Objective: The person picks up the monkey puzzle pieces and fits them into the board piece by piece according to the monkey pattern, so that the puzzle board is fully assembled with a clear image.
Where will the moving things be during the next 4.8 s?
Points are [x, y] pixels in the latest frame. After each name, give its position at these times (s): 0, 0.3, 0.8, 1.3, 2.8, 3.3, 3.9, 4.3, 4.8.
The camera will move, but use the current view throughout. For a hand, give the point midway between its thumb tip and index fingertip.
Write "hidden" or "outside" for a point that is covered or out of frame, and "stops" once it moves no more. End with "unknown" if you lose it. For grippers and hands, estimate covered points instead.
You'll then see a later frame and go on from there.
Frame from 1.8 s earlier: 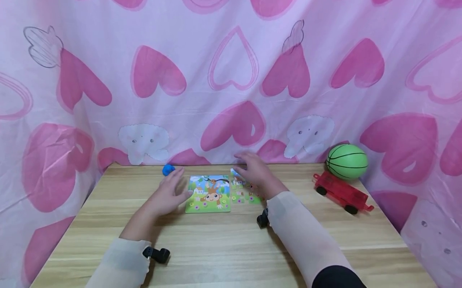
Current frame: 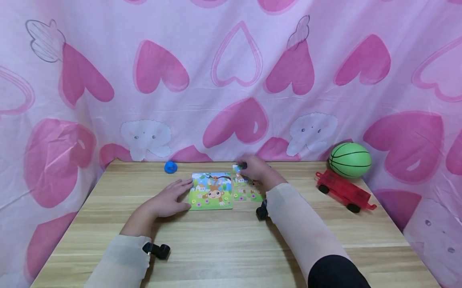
puzzle piece with sky and cloud: [238, 169] [237, 167] [238, 167] [222, 168] [197, 177] stops
right hand: [237, 168] [237, 167] [236, 167] [220, 165] [197, 180] [196, 180] [199, 172] [221, 163] [247, 161]

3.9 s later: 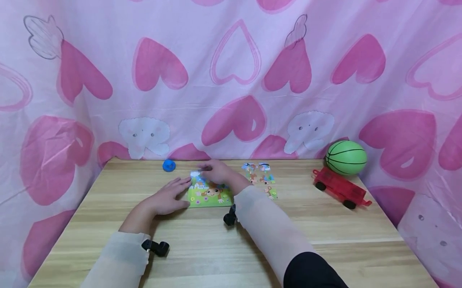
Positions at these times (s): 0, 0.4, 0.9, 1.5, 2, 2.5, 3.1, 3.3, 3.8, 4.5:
puzzle piece with leafy branch: [249, 167] [249, 167] [249, 167] [248, 167] [248, 167] [249, 163] [229, 165] [223, 168] [212, 172] [209, 174]
right hand: [198, 170] [219, 161] [245, 159] [251, 165] [251, 165] [249, 161] [230, 163] [223, 165] [211, 170] [206, 174]

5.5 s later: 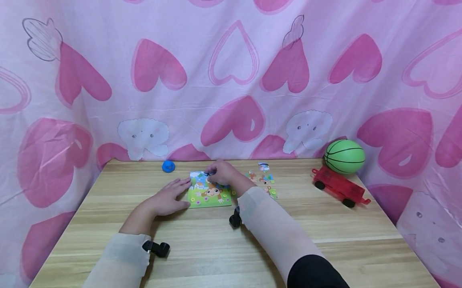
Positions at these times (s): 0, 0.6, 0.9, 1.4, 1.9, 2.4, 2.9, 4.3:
puzzle piece with curved branch: [263, 167] [263, 167] [263, 167] [263, 167] [263, 167] [263, 167] [264, 165] [238, 165]
right hand: [205, 177] [205, 176] [211, 168] [235, 159] [255, 160] [262, 162] [262, 165] [236, 166]

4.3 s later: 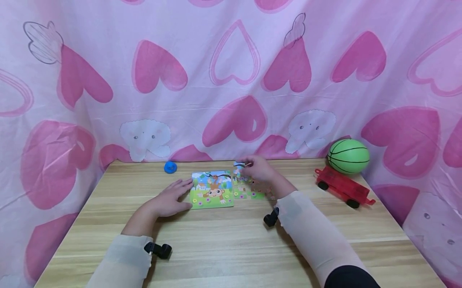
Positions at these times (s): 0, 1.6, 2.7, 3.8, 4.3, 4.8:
puzzle piece with curved branch: [240, 166] [224, 175] stops
right hand: [238, 167] [220, 177] [228, 170] [241, 179] stops

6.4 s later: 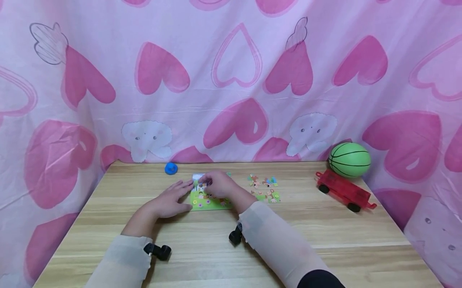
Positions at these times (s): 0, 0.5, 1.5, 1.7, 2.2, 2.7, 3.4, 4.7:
right hand: [201, 188] [199, 191] [198, 192] [198, 192] [198, 189] [222, 176] [254, 173] [255, 181]

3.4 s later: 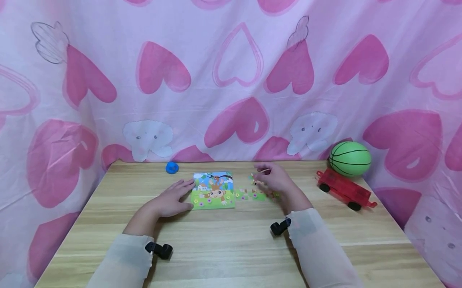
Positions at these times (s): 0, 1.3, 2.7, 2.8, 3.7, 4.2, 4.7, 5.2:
puzzle piece with monkey face: [256, 180] [257, 180] [242, 182] [237, 182] [214, 186] stops
right hand: [255, 173] [255, 180] [241, 175] [234, 176] [210, 183] stops

